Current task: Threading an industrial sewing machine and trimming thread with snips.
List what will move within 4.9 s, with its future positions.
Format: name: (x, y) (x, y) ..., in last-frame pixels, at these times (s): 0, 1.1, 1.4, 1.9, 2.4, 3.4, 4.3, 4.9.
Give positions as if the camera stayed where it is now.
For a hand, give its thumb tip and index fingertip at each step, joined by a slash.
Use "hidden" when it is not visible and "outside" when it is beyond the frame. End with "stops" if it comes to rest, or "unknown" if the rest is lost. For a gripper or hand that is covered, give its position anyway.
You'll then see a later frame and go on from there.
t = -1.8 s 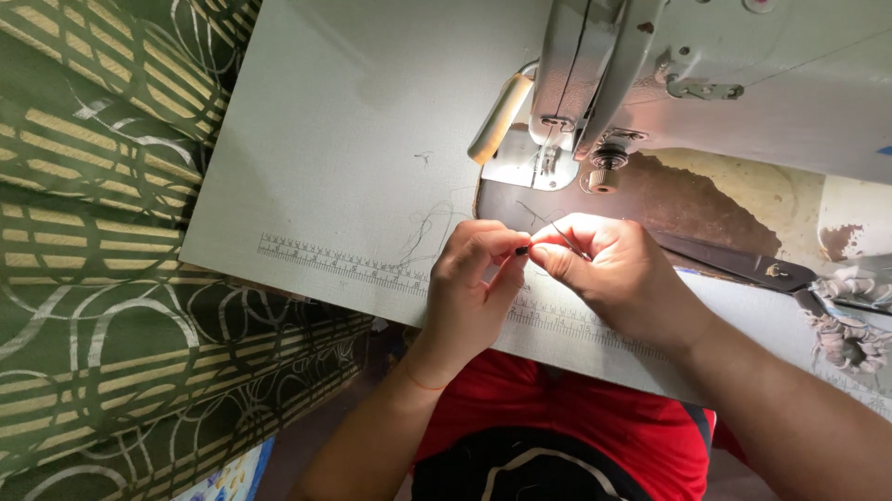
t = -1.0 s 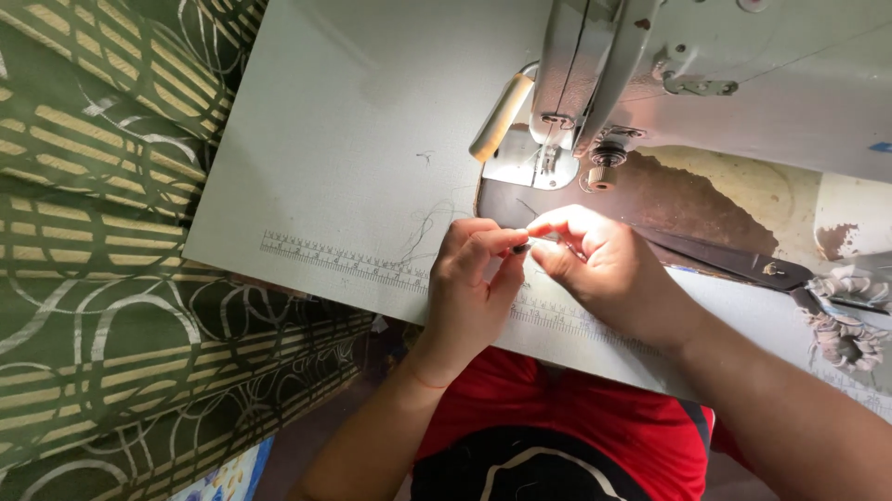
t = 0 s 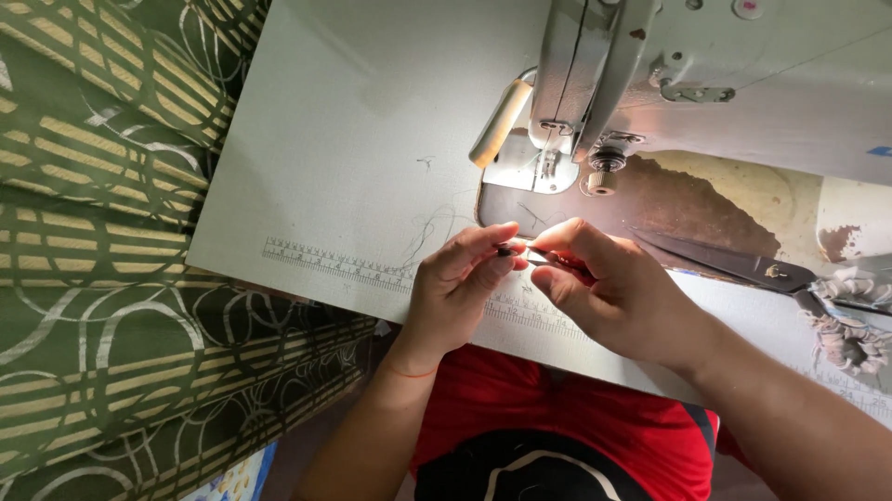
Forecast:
small metal bobbin with dark thread: (505, 252) (523, 264) (516, 254) (507, 252) (524, 269) (535, 281) stops
small thread snips: (563, 264) (567, 267) (562, 262) (556, 263) (577, 277) (590, 278) (586, 275) (593, 275)
left hand: (510, 265)/(516, 229) (530, 263)/(544, 246) (518, 264)/(529, 231) (511, 262)/(515, 232) (530, 270)/(543, 253) (534, 282)/(552, 268) stops
right hand: (545, 275)/(530, 262) (537, 272)/(545, 277) (535, 273)/(540, 278) (526, 269)/(525, 276) (541, 281)/(555, 291) (554, 287)/(599, 296) (552, 288)/(567, 302) (559, 287)/(586, 299)

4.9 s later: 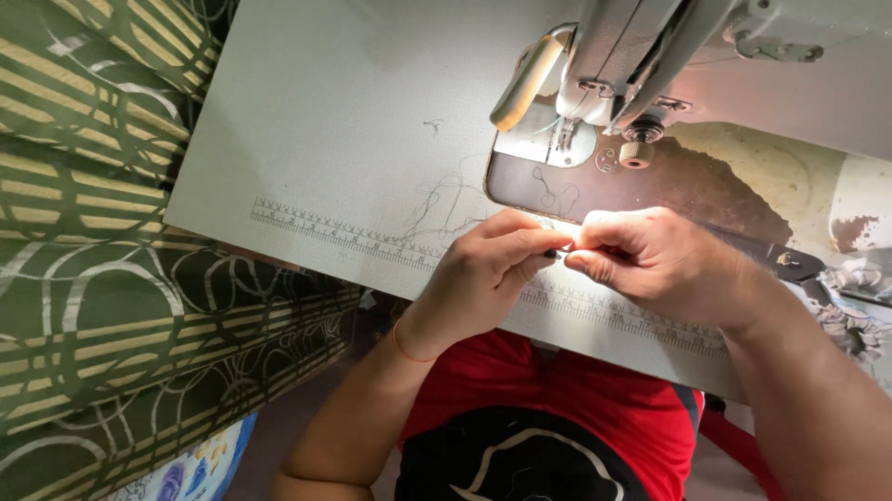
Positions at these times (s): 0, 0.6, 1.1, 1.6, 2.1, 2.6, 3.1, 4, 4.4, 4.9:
small metal bobbin with dark thread: (551, 253) (547, 243) (539, 243) (539, 248) (544, 257) (532, 234) (537, 241) stops
small thread snips: (606, 252) (599, 243) (589, 243) (588, 251) (590, 255) (570, 236) (584, 240) (590, 245) (591, 243) (576, 247)
left hand: (550, 255)/(570, 238) (546, 250)/(557, 226) (544, 245)/(554, 222) (548, 249)/(561, 230) (550, 253)/(563, 241) (532, 243)/(542, 214) (533, 245)/(551, 220) (542, 251)/(556, 232) (552, 251)/(563, 233) (547, 248)/(570, 229)
right hand: (570, 262)/(596, 276) (567, 251)/(568, 263) (557, 249)/(562, 264) (554, 259)/(557, 267) (555, 262)/(574, 271) (567, 246)/(556, 242) (561, 252)/(553, 249) (559, 254)/(574, 266) (561, 252)/(572, 265) (549, 257)/(566, 275)

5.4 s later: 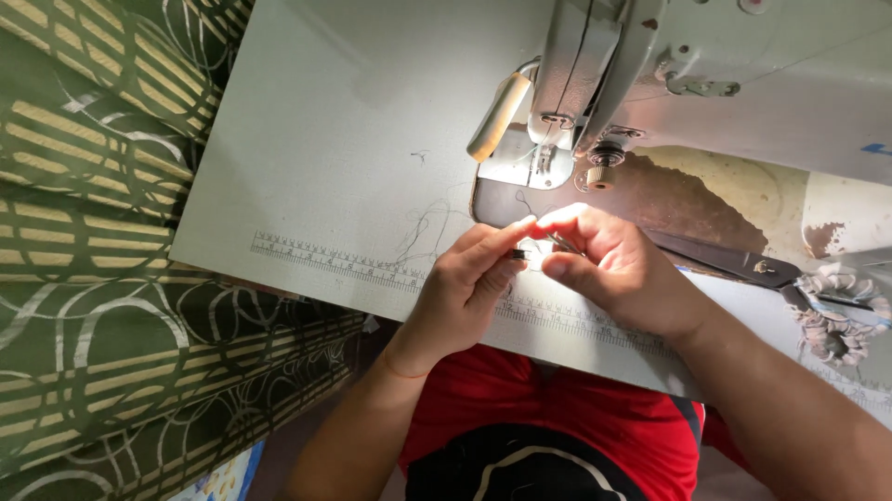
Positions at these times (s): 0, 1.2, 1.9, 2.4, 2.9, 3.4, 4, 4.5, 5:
small metal bobbin with dark thread: (520, 255) (532, 265) (557, 243) (568, 212) (561, 219) (543, 208) (498, 179) (502, 184) (503, 190)
small thread snips: (569, 248) (561, 252) (595, 234) (600, 225) (595, 223) (584, 222) hidden hidden hidden
tangle of loose dark thread scraps: (425, 231) (425, 231) (425, 231) (434, 227) (405, 289) hidden hidden hidden hidden
left hand: (517, 260)/(532, 226) (516, 264)/(519, 264) (491, 253)/(499, 254) (540, 274)/(534, 232) (378, 353)/(360, 345) (543, 228)/(544, 200) (489, 190)/(502, 176) (494, 190)/(509, 180) (497, 188)/(515, 185)
right hand: (535, 256)/(533, 247) (543, 269)/(539, 275) (556, 258)/(543, 247) (570, 239)/(576, 201) (562, 241)/(559, 225) (533, 223)/(545, 198) (543, 181)/(532, 193) (537, 173)/(536, 189) (517, 181)/(528, 197)

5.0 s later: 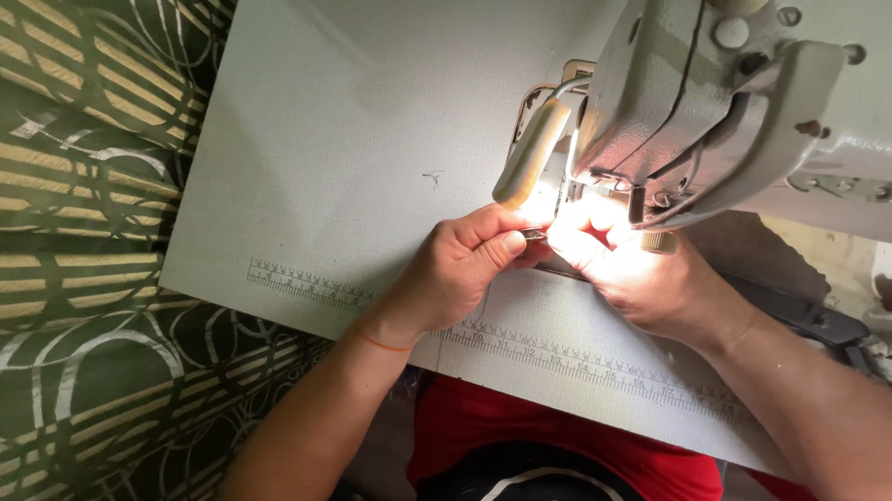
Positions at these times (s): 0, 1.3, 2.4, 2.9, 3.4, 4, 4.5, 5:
small metal bobbin with dark thread: (534, 234) (531, 242) (551, 269) (556, 258) (552, 263) (553, 273) stops
left hand: (528, 232)/(547, 227) (537, 253)/(536, 243) (563, 270)/(560, 265) (554, 267)/(563, 247) (553, 265)/(558, 251) (561, 276)/(556, 268) stops
right hand: (551, 226)/(563, 244) (547, 243)/(565, 276) (569, 276)/(585, 291) (584, 308)/(600, 330) (581, 261)/(618, 283) (572, 273)/(591, 292) (588, 274)/(610, 294) (580, 275)/(603, 295)

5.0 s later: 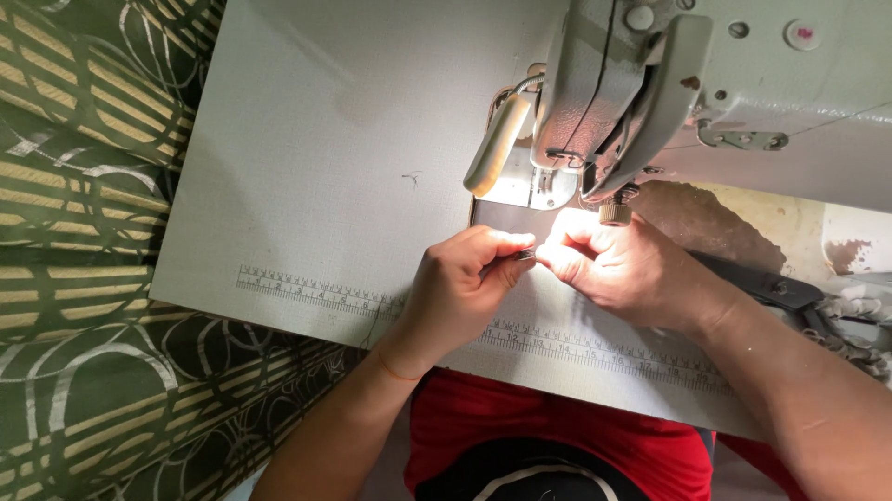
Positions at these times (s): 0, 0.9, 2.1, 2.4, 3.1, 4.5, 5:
small metal bobbin with dark thread: (525, 255) (527, 237) (545, 226) (545, 224) (549, 240) (520, 223) (526, 232)
small thread snips: hidden (557, 215) (576, 212) (578, 210) (586, 219) hidden hidden
left hand: (533, 256)/(530, 248) (521, 251)/(523, 238) (493, 284)/(496, 288) (508, 313)/(524, 309) (559, 260)/(550, 224) (527, 242)/(510, 226) (529, 249)/(510, 231)
right hand: (550, 258)/(573, 276) (530, 226)/(555, 256) (553, 231)/(549, 249) (533, 232)/(542, 239) (543, 247)/(555, 246) (534, 234)/(550, 272) (542, 234)/(558, 274)

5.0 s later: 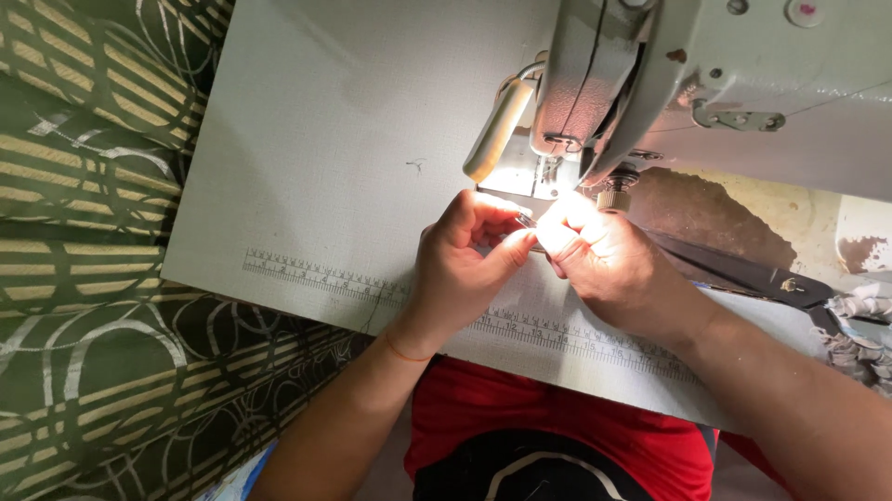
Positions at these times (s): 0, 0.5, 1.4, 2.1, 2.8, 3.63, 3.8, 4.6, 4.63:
small metal bobbin with dark thread: (525, 220) (524, 218) (521, 240) (520, 236) (517, 230) (518, 240) (522, 237) (513, 225) (512, 226)
left hand: (528, 236)/(510, 218) (521, 229)/(515, 214) (530, 250)/(521, 244) (532, 239)/(533, 226) (528, 235)/(523, 215) (531, 248)/(528, 244) (539, 245)/(536, 238) (520, 235)/(519, 215) (520, 234)/(519, 214)
right hand: (543, 222)/(557, 263) (549, 216)/(563, 262) (531, 236)/(559, 268) (540, 230)/(555, 262) stops

